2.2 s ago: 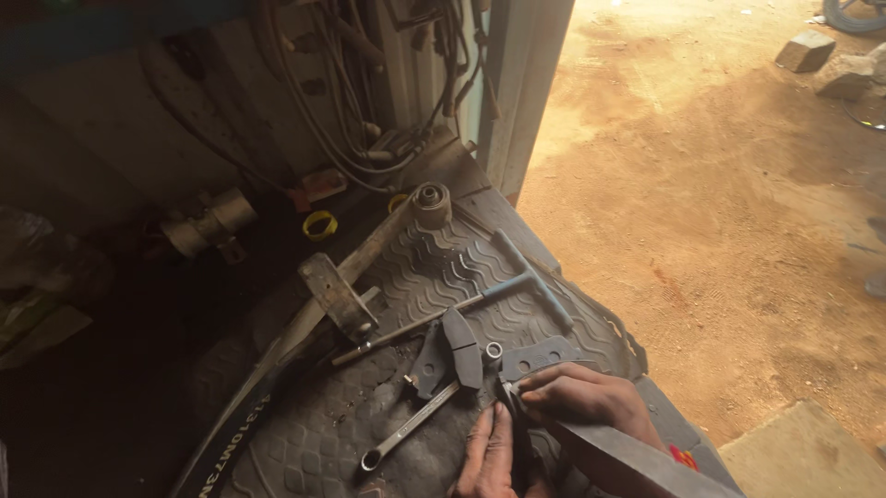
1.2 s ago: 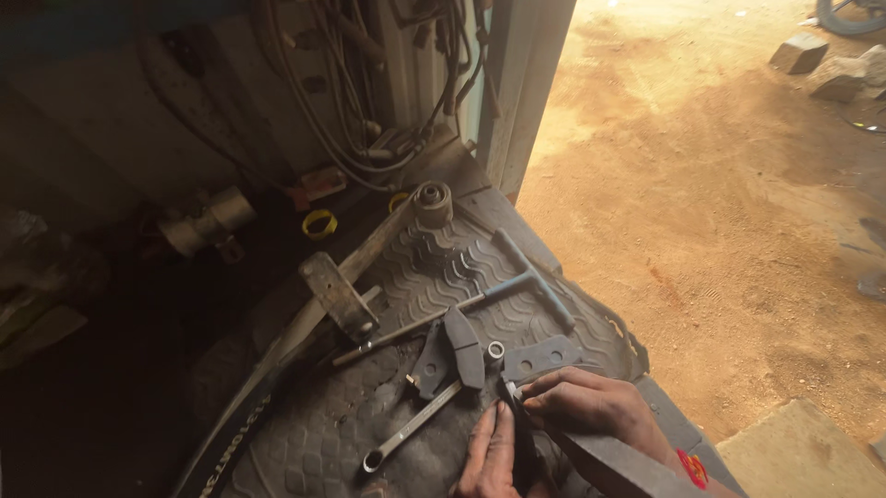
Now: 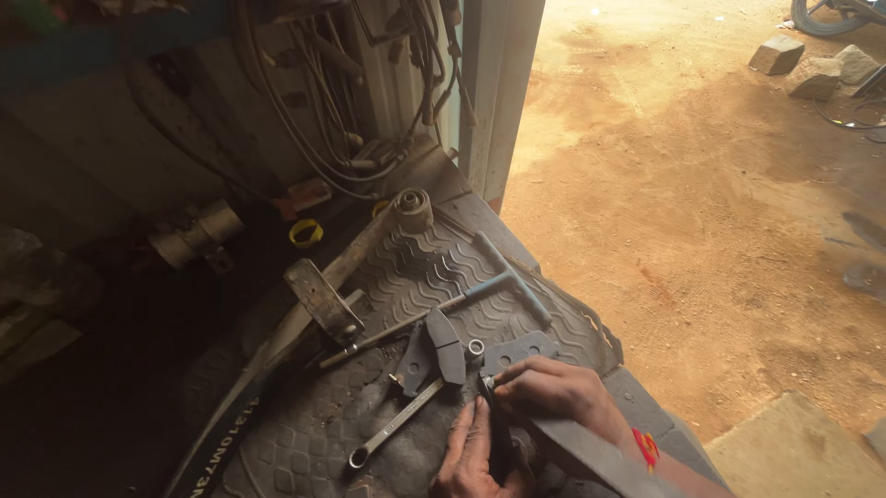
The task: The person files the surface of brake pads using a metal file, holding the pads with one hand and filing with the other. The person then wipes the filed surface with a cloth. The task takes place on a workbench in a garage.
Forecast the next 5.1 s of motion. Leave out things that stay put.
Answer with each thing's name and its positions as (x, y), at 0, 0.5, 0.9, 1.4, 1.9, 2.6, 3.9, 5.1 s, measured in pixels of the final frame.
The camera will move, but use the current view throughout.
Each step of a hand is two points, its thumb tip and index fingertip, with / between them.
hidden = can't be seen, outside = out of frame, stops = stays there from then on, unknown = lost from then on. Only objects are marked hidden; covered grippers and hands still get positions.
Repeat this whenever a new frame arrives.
long flat metal file blade: (595, 454) (591, 469) (597, 477) (647, 490) (674, 481) (626, 365) (619, 363) (650, 346)
grey brake pad: (494, 409) (499, 408) (503, 409) (500, 405) (495, 452) (479, 442) (488, 437) (485, 439)
left hand: (513, 459)/(481, 403) (518, 453)/(482, 399) (521, 454)/(482, 395) (520, 455)/(482, 385) (496, 460)/(485, 454) (491, 447)/(475, 431) stops
right hand: (523, 420)/(511, 401) (533, 437)/(515, 414) (540, 440)/(522, 415) (557, 457)/(553, 438) (561, 447)/(561, 431) (537, 404)/(533, 391) (515, 425)/(520, 417) (529, 400)/(525, 414)

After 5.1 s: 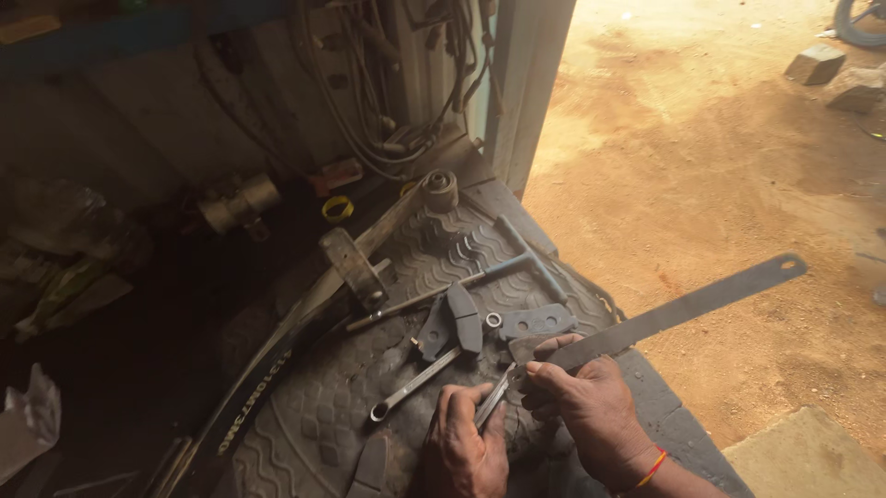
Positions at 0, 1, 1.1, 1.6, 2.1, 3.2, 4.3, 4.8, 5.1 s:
long flat metal file blade: (656, 320) (626, 303) (627, 306) (634, 303) (634, 311) (655, 296) (674, 322) (640, 335) (633, 329)
left hand: (504, 406)/(486, 389) (505, 408)/(487, 393) (506, 408)/(488, 393) (505, 404)/(487, 391) (509, 403)/(487, 390) (504, 404)/(448, 350) (508, 413)/(468, 358) (506, 412)/(474, 359) (507, 406)/(469, 353)
right hand: (537, 365)/(532, 378) (530, 356)/(525, 364) (529, 358)/(527, 358) (525, 355)/(524, 376) (514, 379)/(515, 356) (514, 371)/(512, 363) (544, 360)/(544, 360) (547, 362)/(545, 358) (526, 366)/(523, 369)

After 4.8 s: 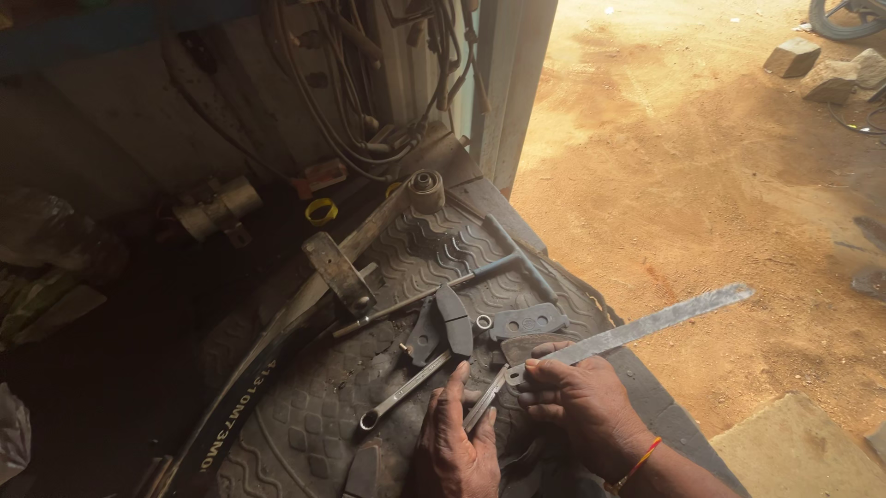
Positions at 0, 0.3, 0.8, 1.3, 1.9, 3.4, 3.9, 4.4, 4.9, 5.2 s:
long flat metal file blade: (627, 333) (620, 328) (636, 344) (632, 338) (622, 331) (689, 338) (670, 322) (624, 312) (646, 308) (649, 303)
left hand: (494, 414)/(461, 362) (496, 409)/(457, 356) (498, 411)/(459, 354) (499, 413)/(460, 356) (498, 408)/(454, 355) (500, 423)/(480, 391) (496, 417)/(455, 360) (501, 417)/(448, 352) (499, 417)/(443, 354) (496, 417)/(440, 353)
right hand: (535, 363)/(533, 359) (514, 368)/(511, 370) (543, 360)/(544, 354) (539, 364)/(538, 356) (506, 386)/(512, 377) (552, 366)/(553, 354) (544, 365)/(538, 351) (523, 373)/(516, 367) (534, 360)/(527, 357) (534, 364)/(528, 367)

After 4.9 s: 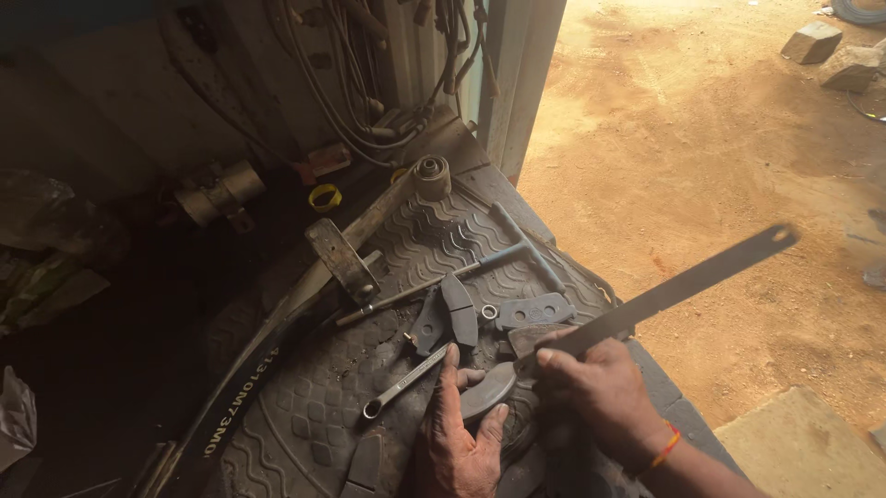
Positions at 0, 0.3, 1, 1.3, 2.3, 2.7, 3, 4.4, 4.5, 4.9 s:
long flat metal file blade: (656, 300) (659, 295) (676, 305) (689, 316) (652, 307) (661, 279) (646, 276) (627, 257) (658, 269) (618, 261)
right hand: (541, 354)/(533, 351) (541, 358)/(534, 360) (538, 362)/(532, 351) (530, 370)/(525, 357) (517, 393)/(507, 375) (538, 356)/(536, 343) (518, 359)/(518, 351) (526, 339)/(518, 337) (524, 341)/(521, 336) (514, 349)/(506, 343)

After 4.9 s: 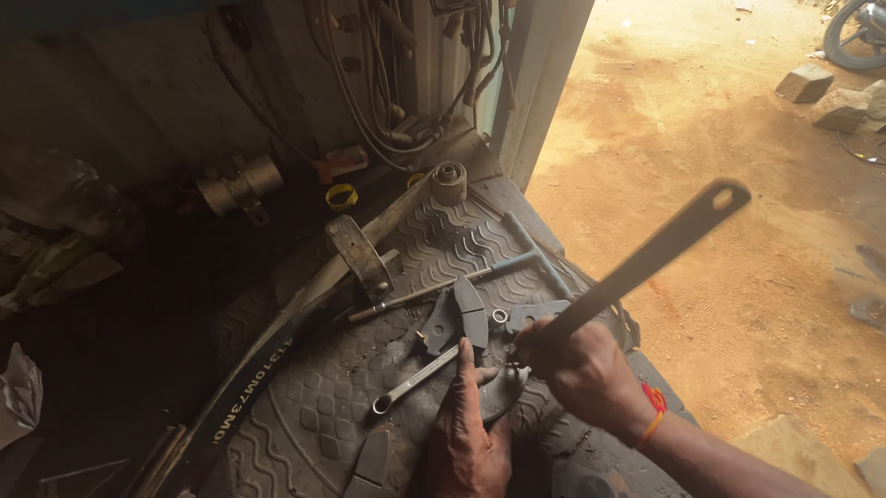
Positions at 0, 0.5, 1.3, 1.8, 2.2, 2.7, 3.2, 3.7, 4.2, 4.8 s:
long flat metal file blade: (631, 274) (609, 259) (572, 246) (718, 337) (669, 370) (612, 407) (693, 446) (650, 439) hidden hidden
left hand: (519, 408)/(457, 340) (519, 405)/(466, 338) (511, 411)/(469, 337) (526, 423)/(482, 343) (520, 418)/(473, 338) (519, 415)/(477, 335) (518, 416)/(482, 342) (521, 419)/(484, 344) (523, 422)/(504, 369) (525, 422)/(519, 385)
right hand: (526, 353)/(517, 347) (519, 350)/(520, 349) (519, 347)/(511, 338) (574, 364)/(565, 344) (557, 379)/(543, 364) (568, 412)/(543, 402) (634, 398)/(607, 362) (649, 430)/(598, 374) (583, 394)/(570, 357) (571, 414)/(544, 377)

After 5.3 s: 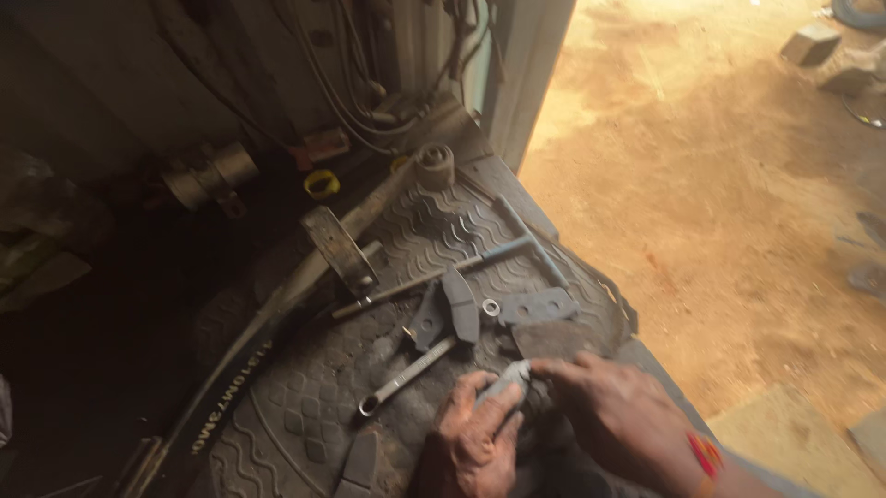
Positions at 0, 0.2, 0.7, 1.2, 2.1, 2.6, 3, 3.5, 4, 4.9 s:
grey brake pad: (503, 390) (506, 398) (505, 393) (490, 389) (505, 405) (506, 409) (501, 401) (501, 406) (505, 407) (501, 399)
left hand: (517, 427)/(515, 394) (513, 426)/(515, 394) (518, 420)/(516, 389) (511, 427)/(508, 393) (514, 427)/(486, 359) (517, 428)/(471, 349) (516, 422)/(466, 347) (524, 425)/(463, 349) (522, 422)/(457, 346) (520, 418)/(446, 339)
right hand: (570, 401)/(541, 371) (549, 409)/(526, 381) (559, 404)/(529, 370) (554, 397)/(529, 365) (552, 419)/(531, 380) (559, 413)/(542, 377) (529, 419)/(525, 391) (540, 391)/(533, 373) (551, 402)/(532, 372) (532, 408)/(512, 379)

